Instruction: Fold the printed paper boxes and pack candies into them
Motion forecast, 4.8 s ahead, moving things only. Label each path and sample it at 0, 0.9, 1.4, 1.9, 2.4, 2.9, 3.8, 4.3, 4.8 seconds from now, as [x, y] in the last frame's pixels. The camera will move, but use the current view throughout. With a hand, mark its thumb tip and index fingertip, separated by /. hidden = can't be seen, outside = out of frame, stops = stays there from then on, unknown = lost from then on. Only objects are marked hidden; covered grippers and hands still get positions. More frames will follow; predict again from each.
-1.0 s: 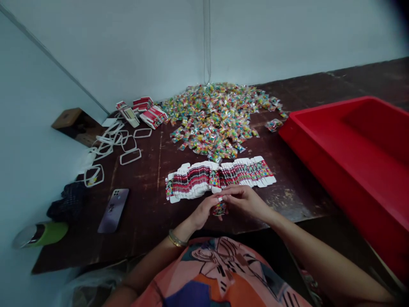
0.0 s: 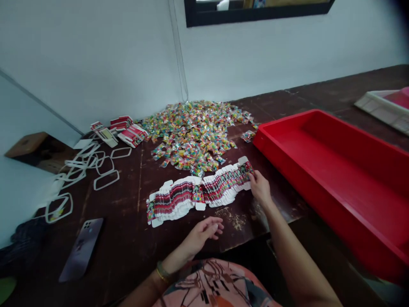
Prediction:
colorful printed paper box: [246, 171] [206, 238] [206, 252] [201, 258] [180, 246] [198, 232] [195, 226] [198, 227] [275, 261]
clear packet of colorful candies: hidden hidden hidden hidden [218, 158] [201, 219] hidden hidden hidden
left hand: [218, 225]/[222, 219] [217, 233]/[213, 238] [206, 240]/[206, 237] [205, 258]/[205, 227] [181, 255]/[182, 248] [207, 237]/[210, 222] [197, 220]/[203, 218] [199, 223]/[207, 216] [212, 226]/[220, 221]
right hand: [245, 176]/[244, 181] [214, 230]/[215, 228] [209, 245]/[210, 244] [209, 255]/[197, 251] [220, 159]/[219, 155] [210, 218]/[204, 226] [205, 220]/[202, 214] [203, 219]/[198, 217] [259, 231]/[253, 231]

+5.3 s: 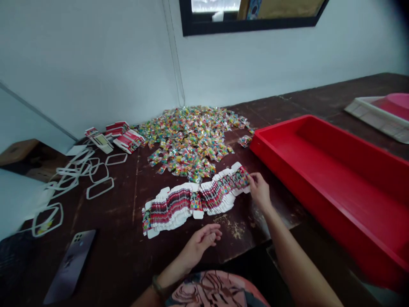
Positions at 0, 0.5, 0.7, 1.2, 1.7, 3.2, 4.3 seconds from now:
colorful printed paper box: [242, 177] [206, 240] [206, 254] [208, 263] [204, 262] [204, 270] [188, 267]
left hand: [216, 234]/[220, 226] [216, 258]/[218, 254] [218, 269]/[220, 268] [221, 265]/[220, 257] [215, 274]/[217, 268] [205, 261]/[205, 260] [191, 262]/[195, 245]
right hand: [243, 180]/[243, 182] [212, 244]/[214, 241] [211, 258]/[210, 255] [208, 256]/[208, 255] [209, 263]/[206, 262] [212, 258]/[210, 254] [211, 199]/[207, 197]

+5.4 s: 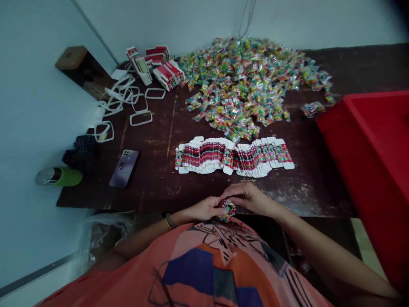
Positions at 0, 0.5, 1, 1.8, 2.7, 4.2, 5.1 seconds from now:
colorful printed paper box: [226, 211] [223, 207] [216, 205] [220, 177] [227, 189] hidden hidden
colorful printed paper box: hidden hidden hidden hidden hidden [293, 148] [231, 199]
left hand: [229, 213]/[232, 213] [227, 207]/[230, 201] [217, 206]/[223, 196] [222, 182]/[223, 169] [230, 183]/[234, 185] [247, 191]/[250, 186] [239, 201]/[233, 202]
right hand: [228, 201]/[222, 201] [230, 206]/[227, 192] [223, 204]/[217, 198] [232, 161]/[231, 157] [236, 185]/[232, 181] [293, 152]/[291, 153] [241, 193]/[239, 193]

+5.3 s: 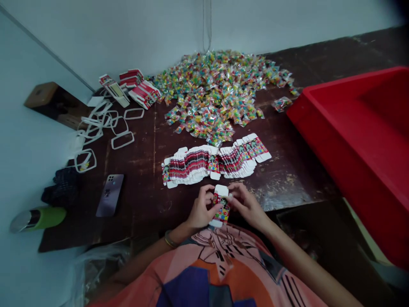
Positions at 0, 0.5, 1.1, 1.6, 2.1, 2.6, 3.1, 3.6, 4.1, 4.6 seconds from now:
colorful printed paper box: [220, 206] [220, 215] [216, 218] [195, 215] [212, 191] [216, 195] [220, 193] [227, 201] [228, 203] [308, 231]
clear packet of colorful candies: hidden hidden hidden [225, 132] [214, 175] hidden hidden hidden hidden hidden
left hand: [222, 206]/[215, 189] [219, 206]/[221, 205] [219, 217]/[219, 194] [190, 222]/[194, 217] [219, 201]/[219, 186] [215, 195]/[222, 191] [223, 199]/[228, 188] [233, 203]/[235, 196] [234, 203]/[237, 199] [238, 203]/[242, 195]
right hand: [229, 198]/[229, 192] [226, 208]/[223, 206] [224, 218]/[211, 212] [228, 133]/[227, 130] [215, 174]/[215, 175] [216, 194]/[212, 190] [223, 187]/[219, 184] [234, 194]/[229, 192] [238, 199]/[232, 192] [290, 202]/[280, 197]

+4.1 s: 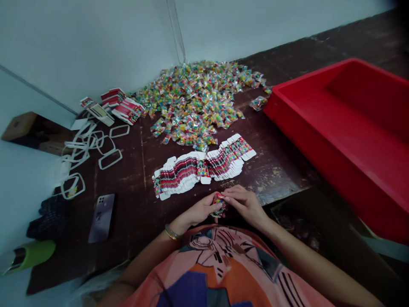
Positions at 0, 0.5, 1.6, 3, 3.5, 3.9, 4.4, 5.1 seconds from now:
colorful printed paper box: [219, 206] [295, 221] hidden hidden hidden hidden hidden hidden
colorful printed paper box: hidden hidden [217, 207] [215, 223] [209, 220] [185, 216] [207, 195] [209, 194]
clear packet of colorful candies: hidden hidden hidden hidden hidden [225, 121] [204, 174] hidden
left hand: [224, 205]/[228, 200] [228, 204]/[232, 195] [228, 220]/[228, 217] [214, 214]/[223, 204] [212, 215]/[217, 205] [187, 224]/[191, 215] [211, 200]/[212, 186] [207, 196]/[212, 193]
right hand: [227, 200]/[221, 195] [275, 195]/[267, 191] [220, 208]/[222, 208] [215, 209]/[212, 211] [217, 184]/[212, 185] [221, 122]/[222, 120] [203, 171]/[203, 173] [209, 195]/[205, 192]

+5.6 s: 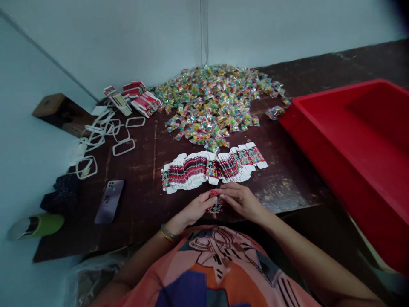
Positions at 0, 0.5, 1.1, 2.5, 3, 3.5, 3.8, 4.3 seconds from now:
colorful printed paper box: [215, 202] [220, 203] [302, 222] hidden hidden hidden hidden hidden
colorful printed paper box: hidden hidden hidden [246, 160] [215, 196] [218, 210] [218, 217] [217, 224]
left hand: [219, 199]/[223, 193] [224, 203]/[230, 198] [229, 198]/[237, 193] [230, 192]/[232, 183] unknown
right hand: [223, 196]/[214, 192] [231, 196]/[223, 195] [302, 211]/[297, 212] [249, 162]/[248, 164] [220, 202]/[221, 197] [220, 213]/[218, 208] [226, 205]/[224, 207] [220, 214]/[218, 218]

